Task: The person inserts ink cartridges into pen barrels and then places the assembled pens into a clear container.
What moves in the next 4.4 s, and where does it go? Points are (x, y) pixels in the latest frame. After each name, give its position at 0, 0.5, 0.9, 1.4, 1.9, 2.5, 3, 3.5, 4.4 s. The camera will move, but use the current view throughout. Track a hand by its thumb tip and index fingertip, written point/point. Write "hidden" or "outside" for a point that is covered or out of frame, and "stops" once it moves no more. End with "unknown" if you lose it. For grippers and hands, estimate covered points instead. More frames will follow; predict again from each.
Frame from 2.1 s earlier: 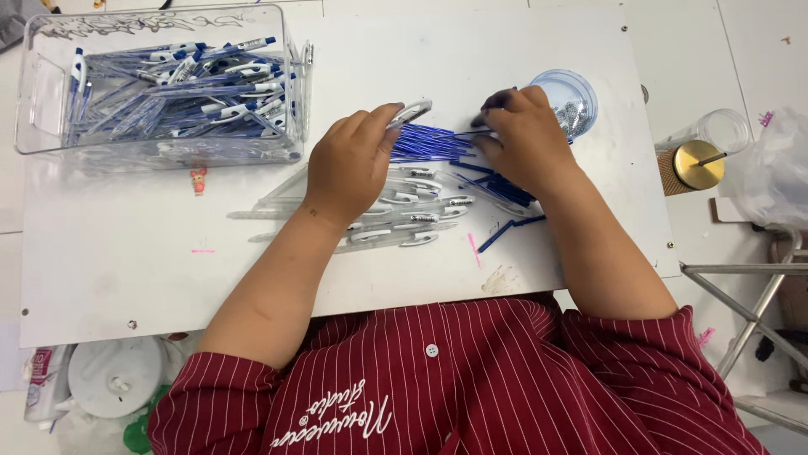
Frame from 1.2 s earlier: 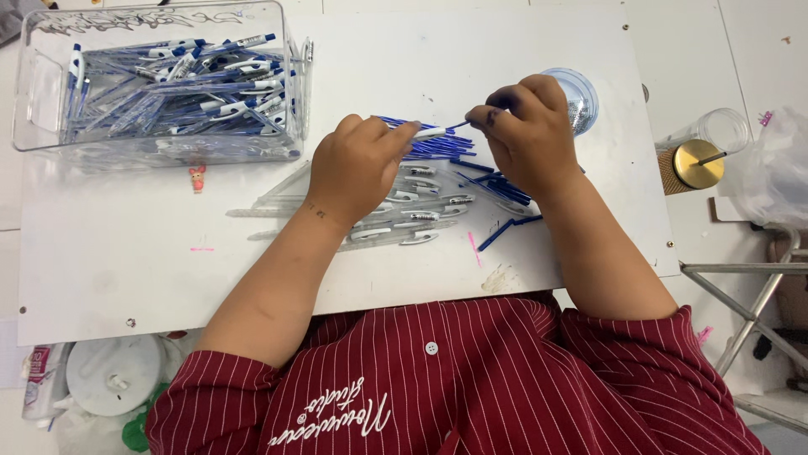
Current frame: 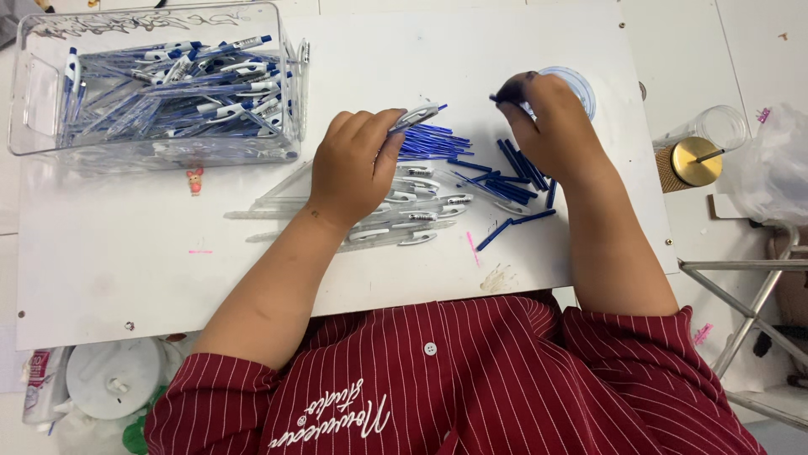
clear pen barrel with white clip: (409, 119) (416, 125) (421, 133) (425, 136) (434, 148) (269, 42) (215, 54) stops
dark blue pen plunger: (502, 97) (484, 114) (473, 118) (469, 122) (462, 142) (303, 27) (264, 38) stops
left hand: (398, 135)/(402, 117) (403, 140)/(410, 120) (409, 146)/(417, 128) (411, 149)/(421, 129) (421, 160)/(424, 143) (240, 66)/(245, 37) (380, 145)/(398, 122) (395, 151)/(397, 142) (411, 188)/(408, 181)
right hand: (504, 105)/(497, 100) (503, 109)/(518, 95) (496, 111)/(507, 99) (480, 118)/(488, 109) (461, 129)/(459, 160) (566, 55)/(548, 57) (543, 72)/(539, 67) (512, 102)/(518, 89) (482, 114)/(487, 100)

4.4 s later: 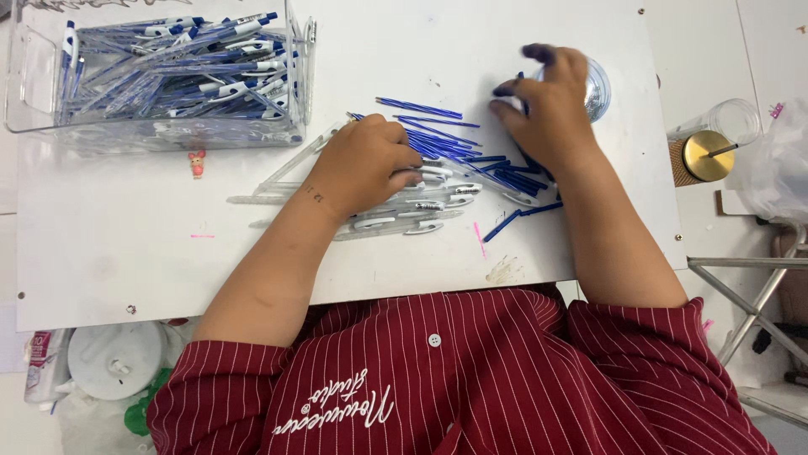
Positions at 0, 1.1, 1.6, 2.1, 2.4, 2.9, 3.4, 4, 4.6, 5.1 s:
left hand: (418, 177)/(415, 170) (420, 175)/(420, 173) (418, 155)/(413, 148) (409, 145)/(414, 137) (414, 147)/(416, 137) (409, 145)/(414, 134) stops
right hand: (493, 102)/(499, 88) (558, 96)/(561, 91) (562, 69)/(567, 72) (565, 87)/(560, 76) (571, 76)/(564, 75) (566, 63)/(584, 100) (560, 90)/(561, 87) (575, 81)/(563, 67) (579, 88)/(574, 72) (569, 87)/(570, 90)

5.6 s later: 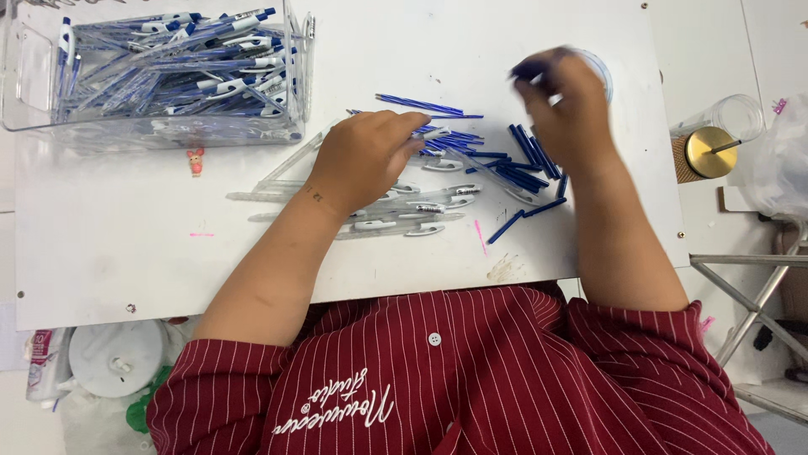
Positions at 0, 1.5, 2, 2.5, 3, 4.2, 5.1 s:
clear pen barrel with white clip: (428, 134) (421, 115) (417, 109) (423, 116) (422, 119) (423, 119) (427, 127)
thin blue ink cartridge: (448, 116) (463, 116) (499, 88) (512, 80) (511, 83) hidden hidden
dark blue pen plunger: (526, 90) (526, 90) (526, 90) (526, 90) (526, 90) hidden (471, 114)
left hand: (419, 143)/(423, 122) (410, 126)/(412, 114) (403, 117)/(410, 109) (409, 124)/(416, 114) (412, 126)/(417, 116) (418, 130)/(423, 110) (427, 142)/(427, 119)
right hand: (520, 84)/(517, 73) (484, 121)/(483, 107) (545, 66)/(540, 59) (587, 49)/(580, 53) (580, 52)/(574, 55) (495, 95)/(491, 89) (474, 117)/(477, 110)

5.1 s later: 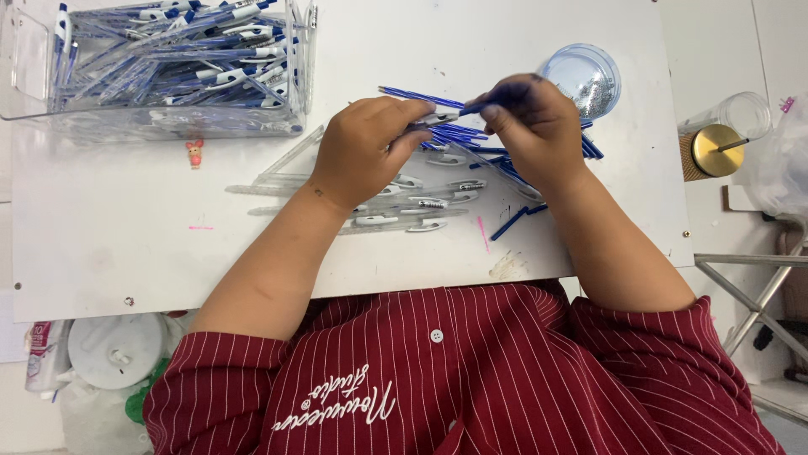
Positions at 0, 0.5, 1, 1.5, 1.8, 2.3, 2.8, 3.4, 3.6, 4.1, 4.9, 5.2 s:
clear pen barrel with white clip: (432, 120) (446, 133) (361, 53) hidden hidden hidden hidden hidden hidden hidden hidden hidden
dark blue pen plunger: (477, 107) (471, 131) (392, 51) hidden hidden hidden hidden hidden hidden hidden hidden hidden
clear pen barrel with white clip: (293, 153) (293, 153) hidden hidden hidden hidden (423, 128) (438, 142) (419, 116) (411, 109) (421, 104) (421, 103)
left hand: (432, 136)/(432, 111) (434, 145)/(442, 127) (351, 46)/(347, 39) (334, 63)/(339, 29) (354, 117)/(358, 104) (327, 142)/(346, 136) (428, 137)/(430, 121) (445, 151)/(444, 133) (431, 125)/(424, 111) (404, 123)/(419, 102) (408, 117)/(425, 96) (407, 116)/(424, 95)
right hand: (481, 110)/(483, 103) (473, 110)/(468, 145) (541, 67)/(522, 57) (642, 17)/(638, 12) (616, 31)/(616, 34) (561, 86)/(569, 82) (472, 122)/(467, 116) (445, 144)/(451, 120) (463, 112)/(462, 77) (472, 113)/(478, 104) stops

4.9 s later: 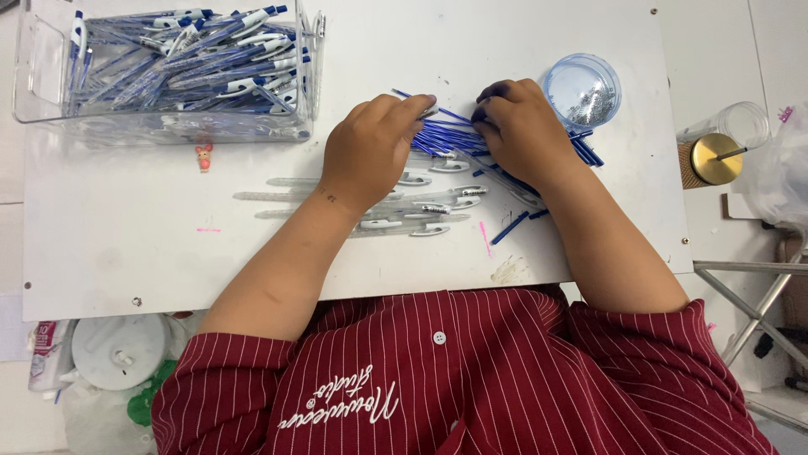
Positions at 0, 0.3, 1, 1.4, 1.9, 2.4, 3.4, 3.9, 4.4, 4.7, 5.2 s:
clear pen barrel with white clip: (427, 111) (427, 110) (424, 111) (420, 103) (427, 109) (427, 109) (431, 108) (427, 115) (437, 127) (441, 143) (434, 134)
thin blue ink cartridge: (454, 115) (454, 114) (454, 118) (468, 103) (475, 105) (515, 90) hidden hidden hidden hidden hidden
dark blue pen plunger: hidden hidden hidden hidden hidden hidden hidden (494, 106) (474, 122) (463, 142) (467, 130)
left hand: (413, 123)/(429, 103) (412, 122)/(429, 102) (413, 124)/(426, 103) (404, 120)/(420, 96) (413, 125)/(430, 101) (421, 123)/(431, 98) (422, 122)/(434, 95) (426, 126)/(428, 105) (438, 143)/(440, 115) (437, 152)/(448, 117) (439, 145)/(436, 105)
right hand: (478, 124)/(478, 113) (480, 122)/(483, 108) (474, 121)/(479, 110) (489, 111)/(491, 101) (492, 98)/(486, 99) (515, 99)/(511, 97) (495, 148)/(491, 139) (507, 114)/(501, 112) (484, 124)/(486, 118) (464, 140)/(460, 128) (476, 124)/(472, 124)

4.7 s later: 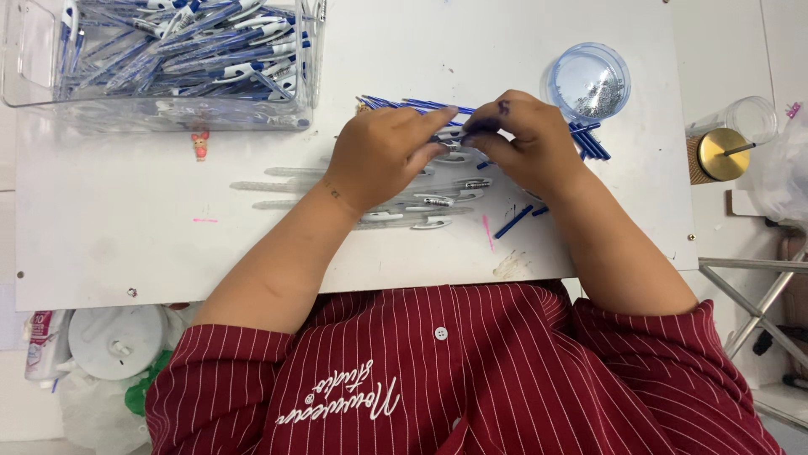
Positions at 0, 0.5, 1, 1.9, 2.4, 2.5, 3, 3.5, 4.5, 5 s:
clear pen barrel with white clip: (444, 135) (437, 126) (408, 72) hidden hidden hidden hidden hidden hidden hidden
dark blue pen plunger: (467, 134) (471, 122) (432, 66) hidden hidden hidden hidden hidden hidden hidden
clear pen barrel with white clip: hidden hidden hidden hidden hidden hidden (428, 160) (433, 138) (447, 118) (436, 100)
left hand: (441, 144)/(452, 109) (443, 137)/(440, 95) (406, 75)/(399, 49) (405, 155)/(414, 141) (408, 151)/(403, 156) (410, 157)/(406, 152) (410, 159)/(405, 156) (414, 141)/(418, 139) (428, 130)/(436, 123) (416, 117)/(422, 112)
right hand: (468, 132)/(465, 119) (481, 116)/(476, 115) (529, 79)/(528, 64) (584, 59)/(575, 50) (566, 86)/(565, 81) (567, 86)/(563, 79) (567, 88)/(571, 82) (580, 74)/(574, 56) (487, 106)/(484, 97) (487, 120)/(485, 110)

